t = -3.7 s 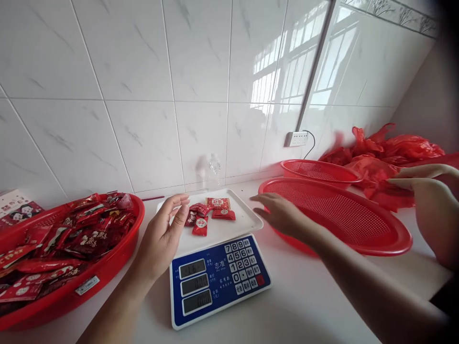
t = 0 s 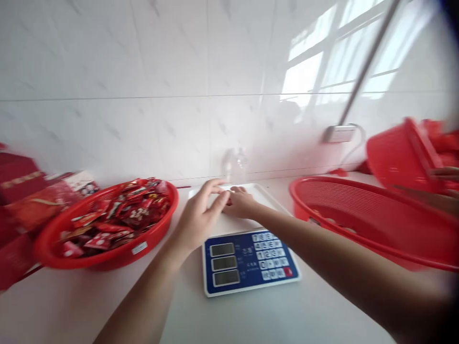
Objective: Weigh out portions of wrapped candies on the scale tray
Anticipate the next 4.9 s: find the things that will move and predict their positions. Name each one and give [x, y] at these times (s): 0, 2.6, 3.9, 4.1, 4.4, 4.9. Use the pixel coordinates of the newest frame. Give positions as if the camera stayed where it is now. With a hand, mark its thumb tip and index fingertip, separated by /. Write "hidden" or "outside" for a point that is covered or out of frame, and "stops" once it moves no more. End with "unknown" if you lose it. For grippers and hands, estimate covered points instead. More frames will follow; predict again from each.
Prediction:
left hand: [229, 193]/[229, 182] [233, 204]/[232, 194] [152, 213]/[156, 208] [147, 209]/[153, 210] [149, 209]/[153, 198] [164, 218]/[161, 201]
right hand: [221, 207]/[224, 200] [252, 185]/[244, 160] [248, 196]/[235, 183] [248, 196]/[235, 183] [247, 197]/[235, 184] [244, 201]/[231, 187]

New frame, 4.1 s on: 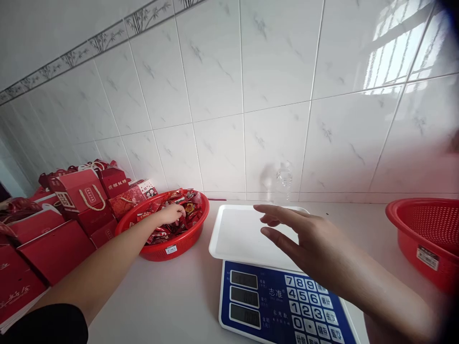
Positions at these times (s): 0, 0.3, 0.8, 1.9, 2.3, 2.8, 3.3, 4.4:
dark red candy packet with white print: hidden hidden hidden hidden hidden [209, 212] [256, 234] [256, 234]
red candy with black and white emblem: hidden hidden hidden hidden hidden [217, 201] [285, 231] [285, 231]
left hand: [182, 216]/[186, 218] [182, 217]/[187, 207] [194, 227]/[195, 211] unknown
right hand: [266, 227]/[254, 209] [265, 228]/[254, 210] [262, 232]/[250, 212] [262, 234]/[248, 214] [263, 234]/[249, 213] [270, 230]/[256, 209] [277, 228]/[269, 216] [298, 195]/[295, 177]

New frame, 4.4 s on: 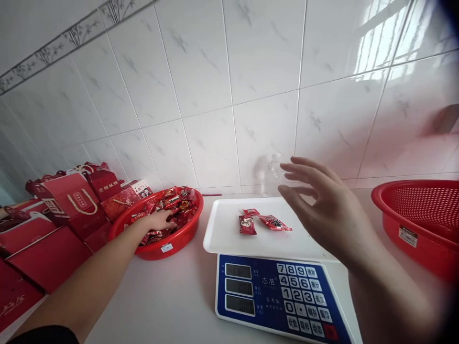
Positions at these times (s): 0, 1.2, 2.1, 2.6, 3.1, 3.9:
left hand: [177, 225]/[175, 218] [174, 219]/[171, 205] [173, 217]/[167, 210] [170, 215]/[168, 214] [172, 229]/[174, 221] [165, 190]/[167, 180]
right hand: [282, 186]/[280, 169] [267, 197]/[261, 185] [266, 200]/[258, 187] [281, 192]/[272, 177] [266, 221]/[254, 206] [262, 219]/[254, 204]

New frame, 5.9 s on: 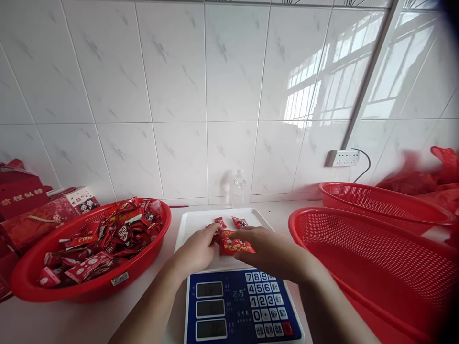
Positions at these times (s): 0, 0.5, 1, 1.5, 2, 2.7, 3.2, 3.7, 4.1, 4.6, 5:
dark red candy packet with white print: hidden hidden hidden [225, 227] [227, 244] [222, 249] stops
small dark red candy: [216, 235] [213, 227] [207, 219] [204, 212] [217, 229] hidden hidden [218, 230] stops
left hand: [217, 243]/[230, 238] [222, 241]/[236, 226] [219, 228]/[217, 213] [213, 211]/[210, 213] [213, 244]/[234, 239] [218, 242]/[228, 230] [234, 239]/[236, 245] [137, 235]/[138, 237] [133, 257]/[121, 255] [122, 259]/[118, 257] [133, 230]/[121, 238]
right hand: [237, 254]/[223, 244] [257, 245]/[235, 247] [239, 230]/[230, 221] [233, 216]/[235, 222] [249, 226]/[234, 222] [240, 222]/[237, 224] [249, 201]/[261, 220] [291, 192]/[290, 210] [278, 197]/[278, 214] [260, 206]/[263, 222] [255, 211]/[256, 223]

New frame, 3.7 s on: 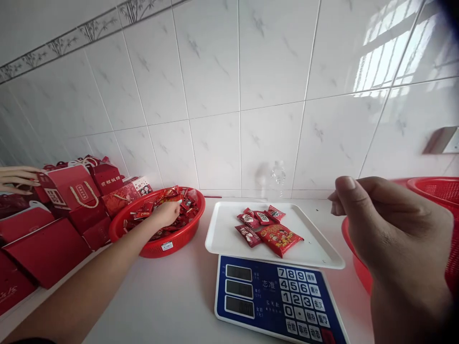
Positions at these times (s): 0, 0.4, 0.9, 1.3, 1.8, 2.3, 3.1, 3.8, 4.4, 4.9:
large red-orange snack packet: [280, 239] [280, 239] [280, 239] [280, 239] [280, 239] [280, 239] [280, 239] [273, 239] [263, 226] [274, 232]
dark red candy packet with white print: [248, 235] [248, 235] [248, 235] [248, 235] [248, 235] [248, 235] [248, 235] [248, 235] [248, 235] [238, 225]
small red and gold candy: hidden hidden hidden [171, 213] [253, 209] [257, 220] [263, 239] stops
left hand: [179, 214]/[179, 216] [176, 231]/[168, 228] [169, 231]/[166, 229] [176, 210]/[168, 215] [250, 207]/[250, 213] [288, 227]/[277, 207] [252, 221]/[251, 213] [246, 228]/[247, 218] [248, 230]/[254, 218] [246, 225]/[245, 209]
right hand: [336, 182]/[334, 203] [318, 187]/[318, 207] [292, 196]/[298, 213] [286, 201]/[288, 214] [299, 196]/[299, 205] [320, 188]/[315, 198] [278, 220]/[271, 212] [271, 228]/[261, 222] [265, 236]/[255, 225] [272, 224]/[259, 226]

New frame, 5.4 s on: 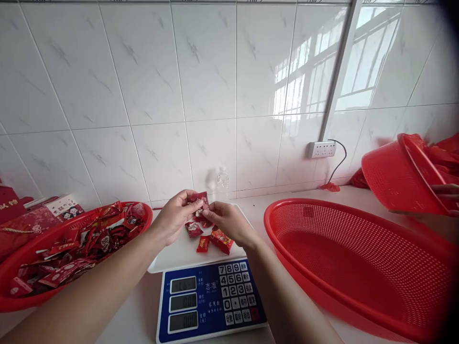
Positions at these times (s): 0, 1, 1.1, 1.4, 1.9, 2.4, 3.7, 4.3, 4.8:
large red-orange snack packet: [222, 241] [216, 237] [216, 232] [226, 198] hidden hidden hidden hidden hidden
dark red candy packet with white print: [200, 204] [391, 298] stops
red candy with black and white emblem: [217, 214] [217, 214] [217, 214] [219, 214] [221, 213] [223, 211] [207, 207] [200, 214] [223, 186]
small red and gold candy: [204, 244] [192, 237] [192, 235] [194, 229] [251, 215] hidden hidden hidden hidden
left hand: [203, 199]/[200, 197] [188, 238]/[197, 229] [189, 235]/[196, 228] [196, 227]/[197, 221] [255, 213]/[254, 207] [227, 222]/[230, 214] [215, 209]/[207, 207] [192, 207]/[199, 206] [182, 208]/[188, 204]
right hand: [203, 209]/[203, 217] [219, 249]/[211, 235] [220, 240]/[212, 231] [236, 190]/[233, 192] [302, 177]/[305, 163] [318, 164]/[281, 153] [215, 206]/[213, 210] [206, 206]/[209, 208] [231, 185]/[232, 193]

